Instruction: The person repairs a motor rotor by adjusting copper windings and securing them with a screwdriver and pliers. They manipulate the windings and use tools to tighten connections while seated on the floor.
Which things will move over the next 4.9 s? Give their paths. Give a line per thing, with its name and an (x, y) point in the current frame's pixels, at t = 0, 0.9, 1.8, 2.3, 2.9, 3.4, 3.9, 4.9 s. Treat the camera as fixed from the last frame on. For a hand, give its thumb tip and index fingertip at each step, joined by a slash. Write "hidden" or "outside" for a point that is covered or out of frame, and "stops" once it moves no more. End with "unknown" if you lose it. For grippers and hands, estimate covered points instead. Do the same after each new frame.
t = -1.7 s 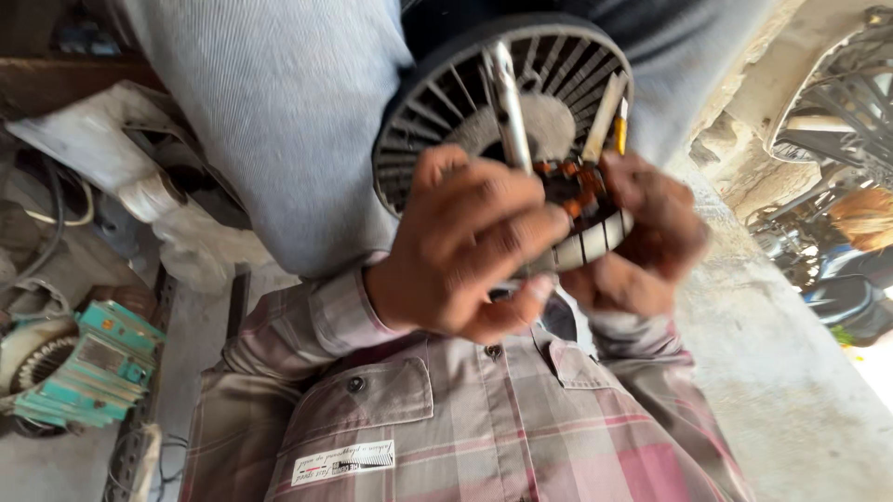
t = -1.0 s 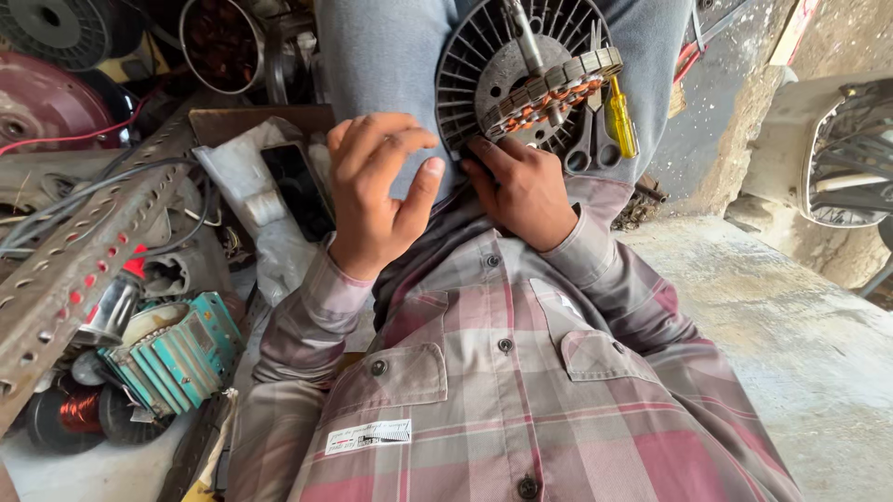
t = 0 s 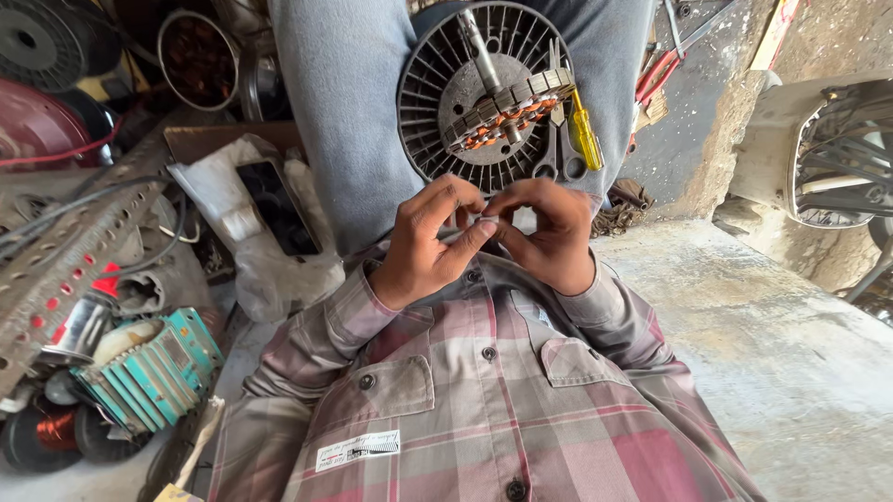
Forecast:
copper-wound motor stator with shaft: (508, 112) (518, 107) (523, 117) (521, 118) (532, 133) (530, 131) (531, 123) (532, 147)
yellow screwdriver: (583, 132) (583, 132) (583, 132) (583, 132) (583, 132) (583, 132) (583, 132) (620, 117)
small white insulation piece: (488, 220) (550, 125) hidden hidden hidden hidden hidden hidden
left hand: (491, 220)/(477, 217) (518, 127)/(504, 89) (515, 142)/(509, 119) (522, 140)/(511, 116) (525, 155)/(515, 140) (535, 132)/(517, 140) (529, 138)/(520, 122) (535, 198)/(526, 166)
right hand: (483, 221)/(505, 207) (559, 124)/(562, 128) (549, 130)/(539, 126) (539, 131)/(531, 121) (561, 150)/(586, 143) (561, 149)/(613, 153) (539, 174)/(571, 158) (608, 119)/(614, 107)

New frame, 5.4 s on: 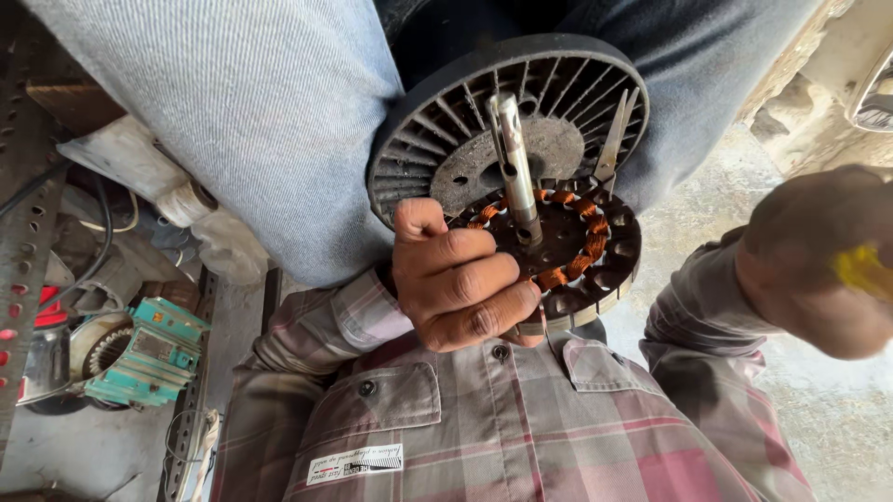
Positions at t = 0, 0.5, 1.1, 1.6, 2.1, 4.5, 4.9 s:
copper-wound motor stator with shaft: (551, 248) (553, 245) (548, 244) (539, 213) (515, 202) (524, 184) (524, 184)
yellow screwdriver: (862, 271) (752, 278) (780, 355) (656, 146) (600, 168) stops
left hand: (549, 331)/(536, 290) (552, 314)/(534, 283) (548, 317)/(528, 267) (518, 249)/(499, 218) (504, 255)/(483, 201) (430, 4)/outside (505, 284)/(507, 259)
right hand: (835, 262)/(814, 256) (796, 297)/(778, 259) (665, 366)/(690, 315) (618, 163)/(652, 142) (734, 37)/(755, 13) unknown

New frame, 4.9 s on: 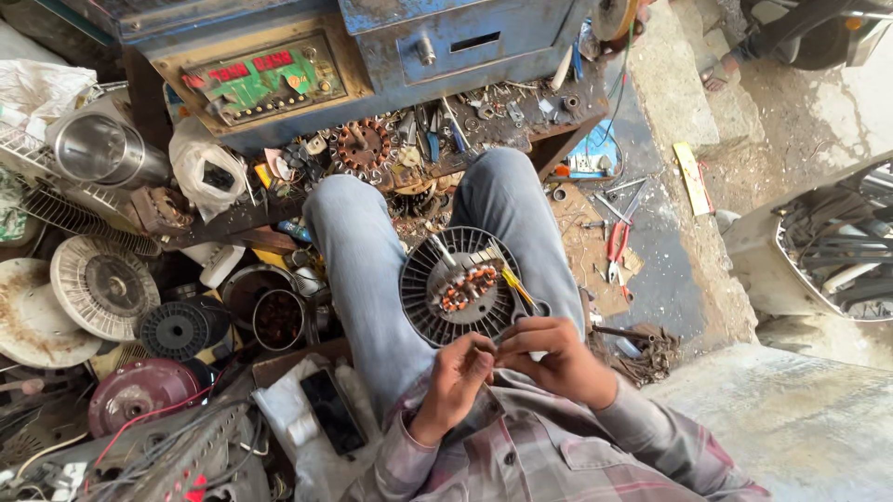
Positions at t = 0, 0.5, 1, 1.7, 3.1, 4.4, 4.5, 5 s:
grey-handled scissors: (522, 298) (522, 298) (522, 298) (522, 298) (523, 377) (517, 378) (538, 381) (512, 314)
small white insulation piece: hidden (505, 381) hidden hidden (486, 352) hidden hidden (487, 353)
left hand: (491, 354)/(495, 355) (511, 390)/(499, 374) (488, 372)/(484, 371) (469, 358)/(469, 362) (479, 346)/(484, 347) (467, 351)/(474, 359) (466, 351)/(473, 360) (488, 347)/(479, 348)
right hand: (506, 360)/(504, 356) (510, 380)/(518, 360) (545, 294)/(537, 287) (515, 322)/(513, 309) (539, 425)/(518, 373) (524, 411)/(518, 380) (528, 398)/(529, 366) (519, 352)/(524, 335)

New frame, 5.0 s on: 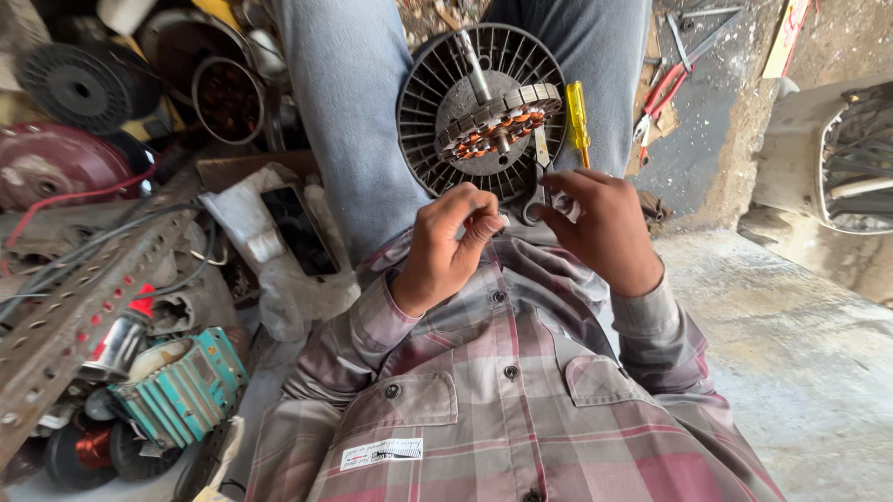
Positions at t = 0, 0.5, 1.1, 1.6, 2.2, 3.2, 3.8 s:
copper-wound motor stator with shaft: (498, 121) (498, 121) (519, 119) (521, 129) (515, 119) (535, 133) (532, 122)
grey-handled scissors: (544, 174) (548, 135) stops
left hand: (508, 215)/(494, 212) (509, 206)/(499, 194) (509, 144)/(508, 107) (516, 152)/(513, 128) (521, 139)/(512, 115) (514, 126)/(514, 133) (530, 157)/(527, 124)
right hand: (534, 218)/(546, 201) (525, 207)/(533, 202) (552, 134)/(556, 138) (549, 136)/(541, 138) (533, 124)/(524, 121) (569, 166)/(615, 162) (532, 183)/(549, 159)

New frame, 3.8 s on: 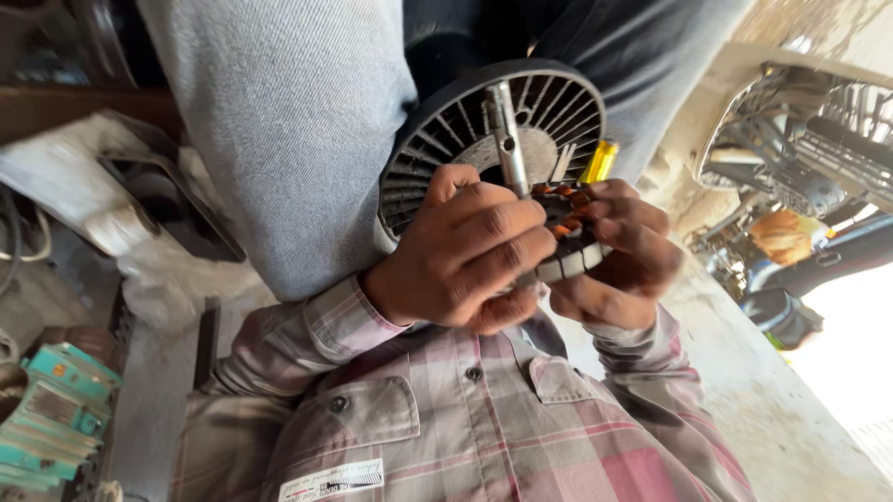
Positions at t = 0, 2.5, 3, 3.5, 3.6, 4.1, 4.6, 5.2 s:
copper-wound motor stator with shaft: (551, 230) (514, 218) stops
grey-handled scissors: (562, 165) (562, 165) (562, 165) (562, 165) (562, 165) (562, 165) (536, 166) (481, 337)
small white insulation piece: hidden hidden hidden (522, 311) (513, 316) (503, 320) outside (338, 493)
left hand: (543, 285)/(548, 238) (507, 248)/(489, 181) (495, 248)/(468, 221) (526, 328)/(520, 327) (517, 323)/(514, 321) (496, 334)/(500, 325) outside outside/(318, 483)

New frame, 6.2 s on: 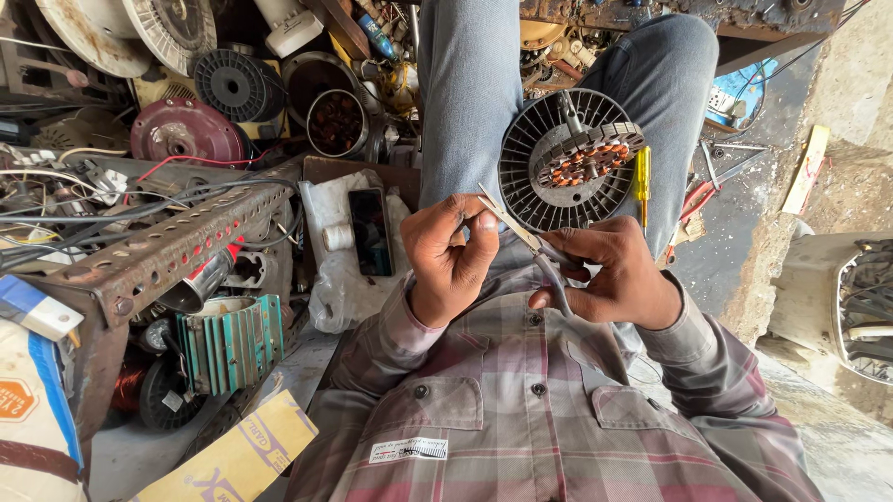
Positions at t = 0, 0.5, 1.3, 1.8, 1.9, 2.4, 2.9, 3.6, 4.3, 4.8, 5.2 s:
grey-handled scissors: (539, 248) (548, 248) (577, 254) (575, 254) (576, 255) (640, 187) (606, 212) stops
small white insulation piece: (491, 209) (506, 211) (539, 208) (542, 216) (539, 219) (549, 222) (581, 247) (584, 215) (618, 179) hidden hidden
left hand: (492, 210)/(491, 217) (510, 215)/(511, 229) (541, 216)/(543, 228) (542, 219)/(541, 235) (541, 221)/(544, 233) (537, 224)/(536, 238) (577, 251)/(567, 258) (581, 216)/(573, 209) (596, 172)/(583, 149) (591, 181)/(592, 162) (595, 182)/(592, 167)
right hand: (535, 304)/(537, 239) (548, 299)/(556, 249) (568, 305)/(590, 265) (570, 304)/(585, 259) (576, 307)/(588, 260) (612, 224)/(653, 205) (605, 245)/(614, 231) (634, 204)/(631, 205) (624, 180)/(630, 181) (616, 179)/(615, 177) (622, 173)/(614, 168)

